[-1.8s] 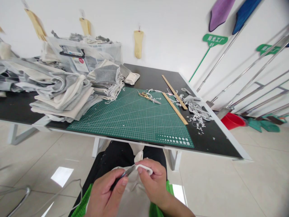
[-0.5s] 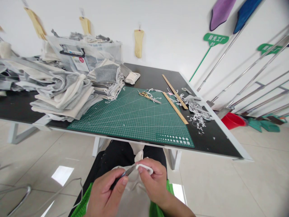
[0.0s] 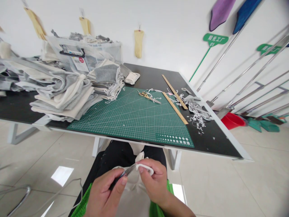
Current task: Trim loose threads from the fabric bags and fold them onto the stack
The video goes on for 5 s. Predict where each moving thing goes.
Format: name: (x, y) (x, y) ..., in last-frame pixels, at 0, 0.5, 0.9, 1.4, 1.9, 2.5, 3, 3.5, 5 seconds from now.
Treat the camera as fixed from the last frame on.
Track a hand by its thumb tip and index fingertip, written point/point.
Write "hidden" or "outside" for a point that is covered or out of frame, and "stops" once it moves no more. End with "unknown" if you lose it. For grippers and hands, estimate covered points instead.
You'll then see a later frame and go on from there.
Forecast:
blue thread snips: (124, 175) (124, 174) (124, 175) (123, 176) (123, 175) (122, 173) (120, 163) (113, 180) hidden
cream fabric bag: (135, 184) (135, 184) (135, 184) (135, 184) (135, 184) (134, 183) (133, 182) (132, 182) (110, 166)
left hand: (126, 178)/(129, 173) (127, 178)/(130, 173) (127, 178)/(130, 174) (126, 179)/(129, 176) (126, 178)/(129, 175) (124, 175)/(127, 174) (122, 165)/(118, 161) (126, 178)/(121, 173) unknown
right hand: (141, 166)/(135, 166) (141, 167)/(135, 169) (141, 167)/(135, 170) (140, 167)/(135, 169) (140, 167)/(135, 169) (140, 167)/(134, 169) (140, 165)/(136, 167) (136, 166)/(132, 173) (170, 152)/(167, 151)

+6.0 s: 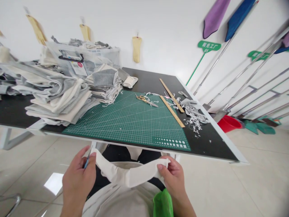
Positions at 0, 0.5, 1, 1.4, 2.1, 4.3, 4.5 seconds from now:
blue thread snips: hidden (118, 193) (117, 193) (129, 142) (139, 110) (137, 114) hidden
cream fabric bag: (129, 175) (123, 170) (122, 169) (130, 172) (143, 145) stops
right hand: (158, 164)/(158, 164) (131, 187)/(130, 192) (129, 184)/(130, 190) (139, 160)/(138, 168) (145, 118)/(143, 120) (143, 114)/(142, 121) (143, 114)/(143, 120)

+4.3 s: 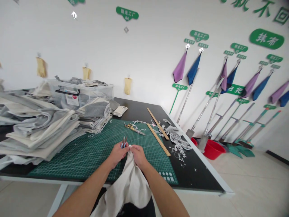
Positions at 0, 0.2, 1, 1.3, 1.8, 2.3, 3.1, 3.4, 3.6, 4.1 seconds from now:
blue thread snips: (123, 144) hidden hidden hidden (125, 144) (124, 143) (115, 143) (111, 144) (108, 145) (100, 147)

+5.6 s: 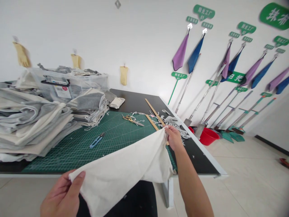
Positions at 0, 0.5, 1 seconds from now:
cream fabric bag: (126, 167) (126, 169) (123, 177)
right hand: (165, 127)/(164, 128) (159, 125)/(159, 126) (136, 151)/(141, 160)

